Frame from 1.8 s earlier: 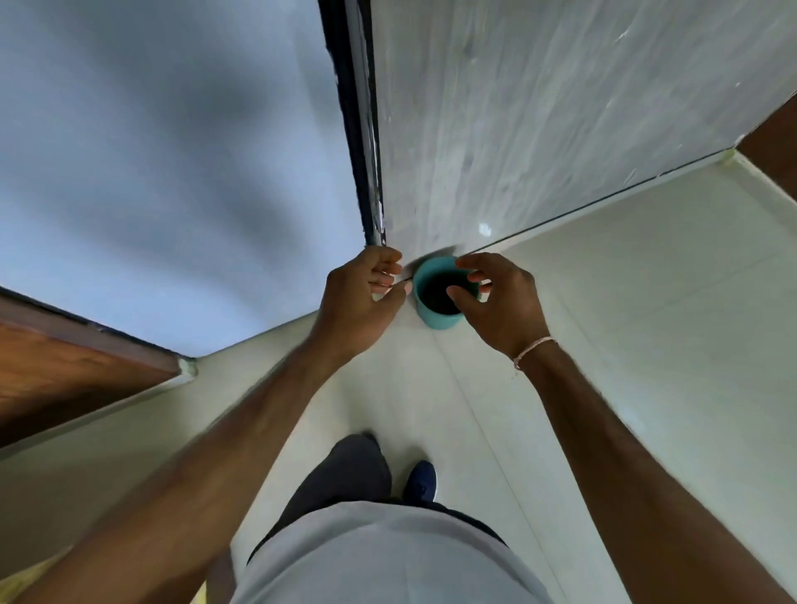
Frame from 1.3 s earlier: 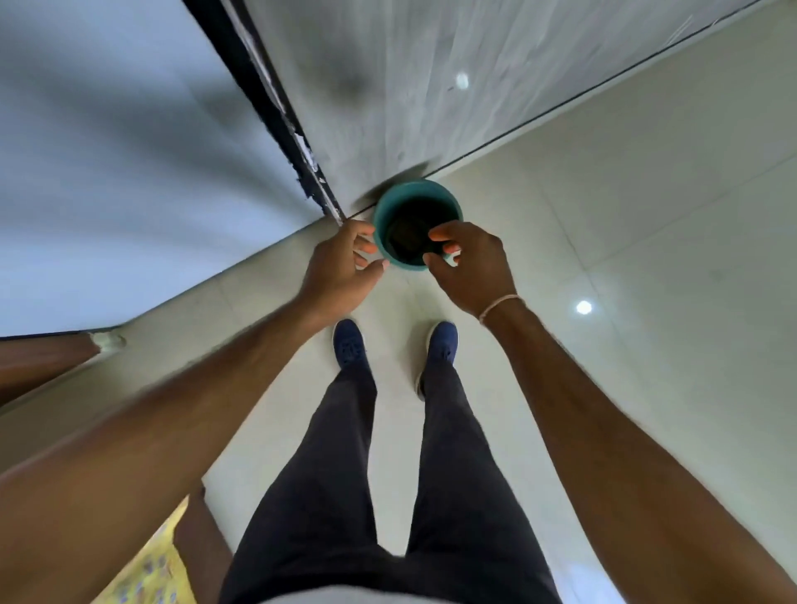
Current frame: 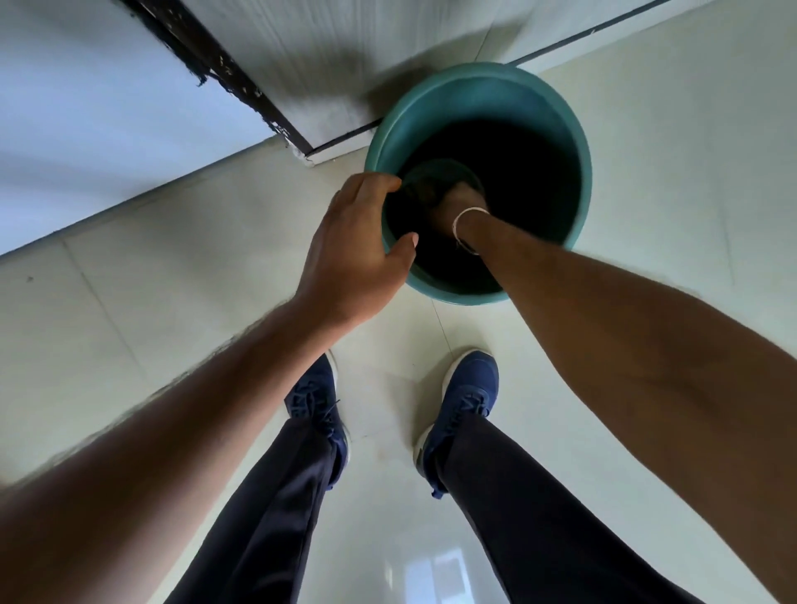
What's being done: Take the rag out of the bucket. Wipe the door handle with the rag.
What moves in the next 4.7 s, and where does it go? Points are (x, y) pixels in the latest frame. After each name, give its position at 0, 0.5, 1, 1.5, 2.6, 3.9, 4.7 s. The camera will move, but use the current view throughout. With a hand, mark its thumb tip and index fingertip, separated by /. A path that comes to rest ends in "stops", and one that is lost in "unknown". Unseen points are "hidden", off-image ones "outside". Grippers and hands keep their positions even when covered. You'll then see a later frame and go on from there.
brown checked rag: (431, 196) (787, 12) hidden hidden hidden hidden hidden

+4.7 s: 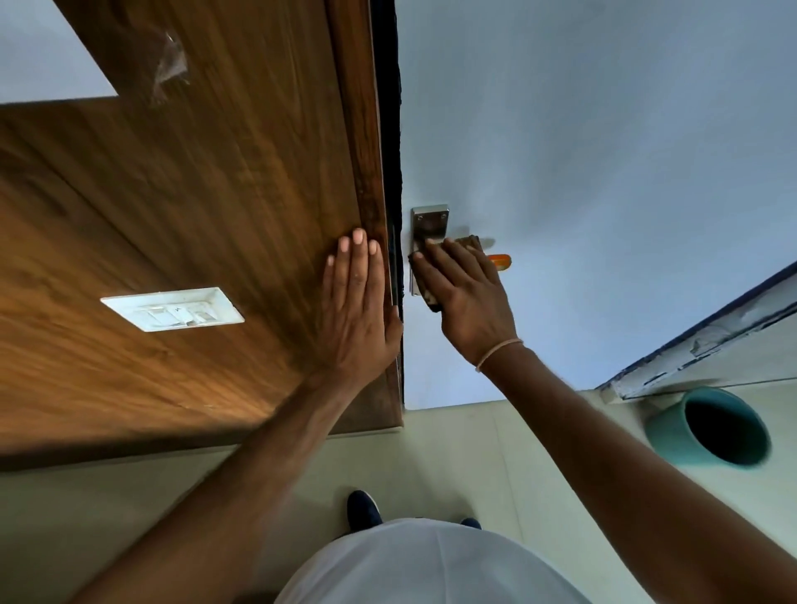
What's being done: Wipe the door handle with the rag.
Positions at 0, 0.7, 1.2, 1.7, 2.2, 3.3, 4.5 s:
brown checked rag: (445, 265) (507, 262) (491, 268) (446, 268) (450, 262) (486, 265) (496, 266)
left hand: (391, 301)/(365, 242) (392, 313)/(368, 247) (399, 308)/(368, 247) (392, 307)/(369, 247) (393, 310)/(371, 247) (406, 311)/(367, 249) (415, 311)/(370, 251)
right hand: (447, 286)/(425, 249) (510, 281)/(498, 243) (492, 289)/(475, 245) (440, 299)/(429, 254) (452, 268)/(448, 262) (482, 268)/(487, 266) (498, 267)/(493, 244)

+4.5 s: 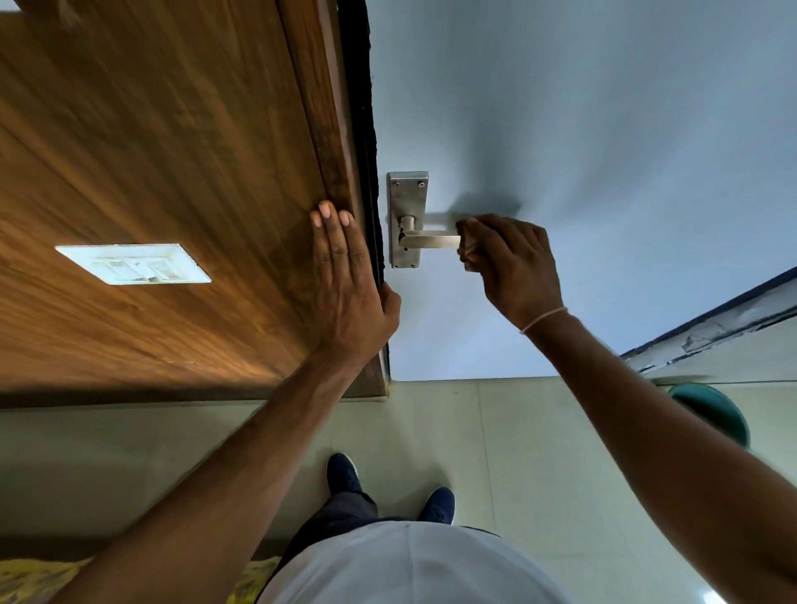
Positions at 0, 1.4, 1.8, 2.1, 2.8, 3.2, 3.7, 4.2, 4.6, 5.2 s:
brown checked rag: (476, 243) (443, 270) (429, 270) (447, 280) (430, 258) (425, 245) (420, 245) (398, 237) (404, 242) (471, 231)
left hand: (385, 284)/(337, 217) (372, 276)/(337, 219) (374, 276)/(336, 219) (370, 276)/(335, 220) (372, 274)/(337, 219) (368, 274)/(336, 221) (374, 271)/(335, 219) (366, 273)/(335, 220) (370, 273)/(337, 221) (376, 271)/(335, 221)
right hand: (477, 244)/(475, 219) (457, 273)/(466, 255) (444, 271)/(449, 253) (470, 290)/(458, 271) (476, 267)/(450, 249) (419, 269)/(427, 242) (417, 268)/(421, 241) (400, 264)/(392, 236) (403, 269)/(409, 246) (474, 235)/(467, 221)

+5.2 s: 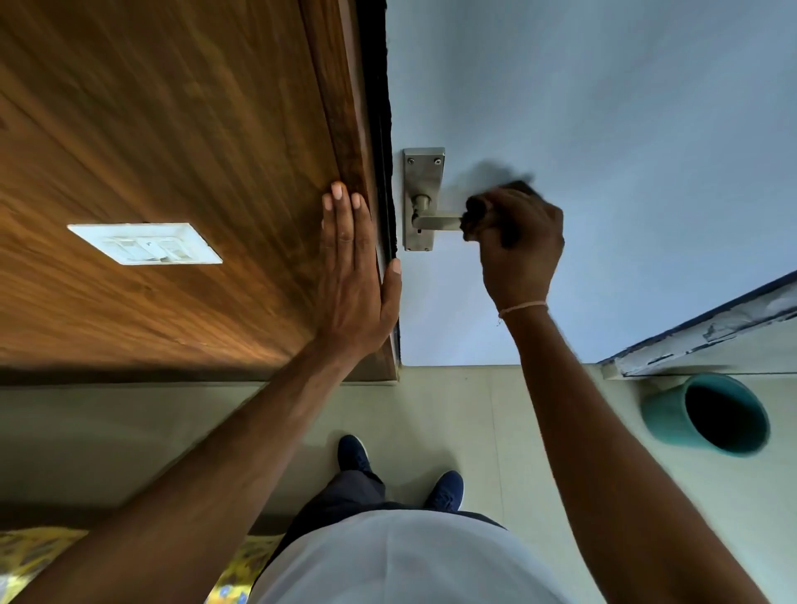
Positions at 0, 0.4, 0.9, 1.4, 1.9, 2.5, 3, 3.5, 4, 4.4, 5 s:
brown checked rag: (488, 212) (435, 218) (451, 202) (448, 213) (448, 208) (463, 217) (476, 217) (462, 220) (479, 255) (440, 252) (435, 257)
right hand: (491, 215)/(485, 201) (432, 222)/(426, 194) (407, 217)/(407, 228) (415, 210)/(410, 210) (419, 209)/(410, 220) (440, 223)/(454, 212) (457, 229)/(465, 211) (443, 229)/(450, 208) (491, 233)/(490, 219) (456, 247)/(453, 224) (448, 255)/(445, 224)

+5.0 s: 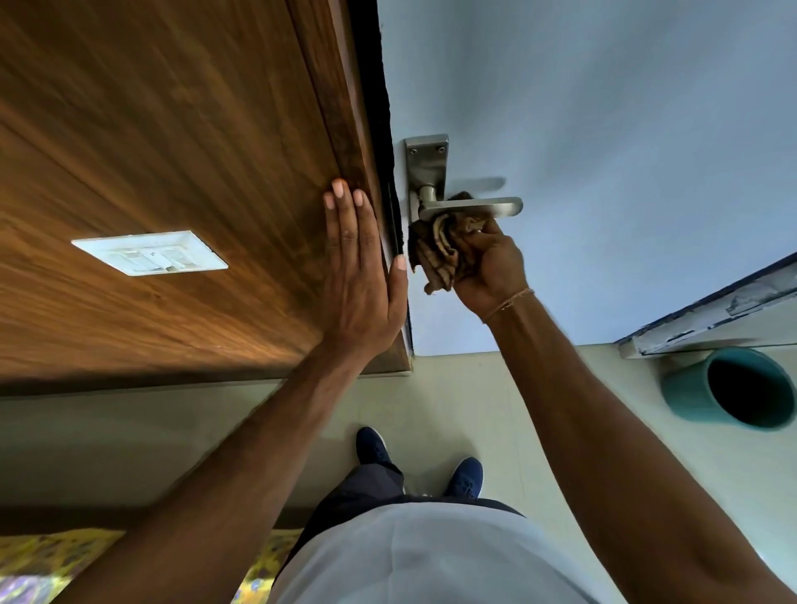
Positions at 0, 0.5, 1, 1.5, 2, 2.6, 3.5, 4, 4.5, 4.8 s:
brown checked rag: (443, 248) (413, 234) (455, 235) (499, 205) (486, 210) (451, 209) (436, 239) (510, 236) (479, 270) (527, 302)
left hand: (394, 249)/(350, 198) (392, 250)/(351, 197) (394, 252)/(350, 198) (399, 252)/(352, 197) (396, 252)/(353, 199) (397, 251)/(351, 199) (400, 249)/(353, 198) (405, 248)/(353, 198) (424, 275)/(392, 224) (497, 270)/(478, 266)
right hand: (457, 245)/(452, 212) (421, 244)/(410, 218) (469, 239)/(471, 209) (513, 209)/(504, 180) (490, 215)/(465, 219) (453, 202)/(440, 184) (446, 233)/(447, 218) (541, 230)/(529, 194) (507, 255)/(479, 252) (553, 276)/(524, 276)

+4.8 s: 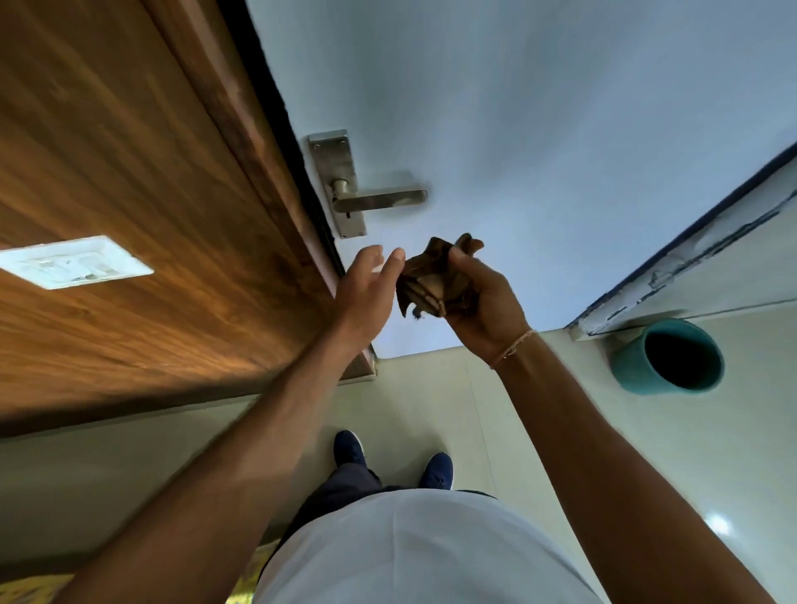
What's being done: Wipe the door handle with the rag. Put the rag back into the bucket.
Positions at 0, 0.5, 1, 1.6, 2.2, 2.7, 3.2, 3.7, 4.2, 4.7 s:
brown checked rag: (436, 278) (477, 295) (507, 319) (695, 405) outside outside outside outside (682, 352) (646, 358)
left hand: (402, 249)/(394, 251) (452, 273)/(442, 271) (521, 285)/(505, 296) (753, 317)/(747, 399) outside outside outside outside/(779, 328) (681, 350)/(670, 339) (662, 350)/(655, 337)
right hand: (454, 251)/(433, 255) (524, 291)/(509, 295) (527, 318)/(520, 310) (727, 390)/(684, 384) outside outside outside outside (692, 358)/(693, 358) (649, 354)/(654, 364)

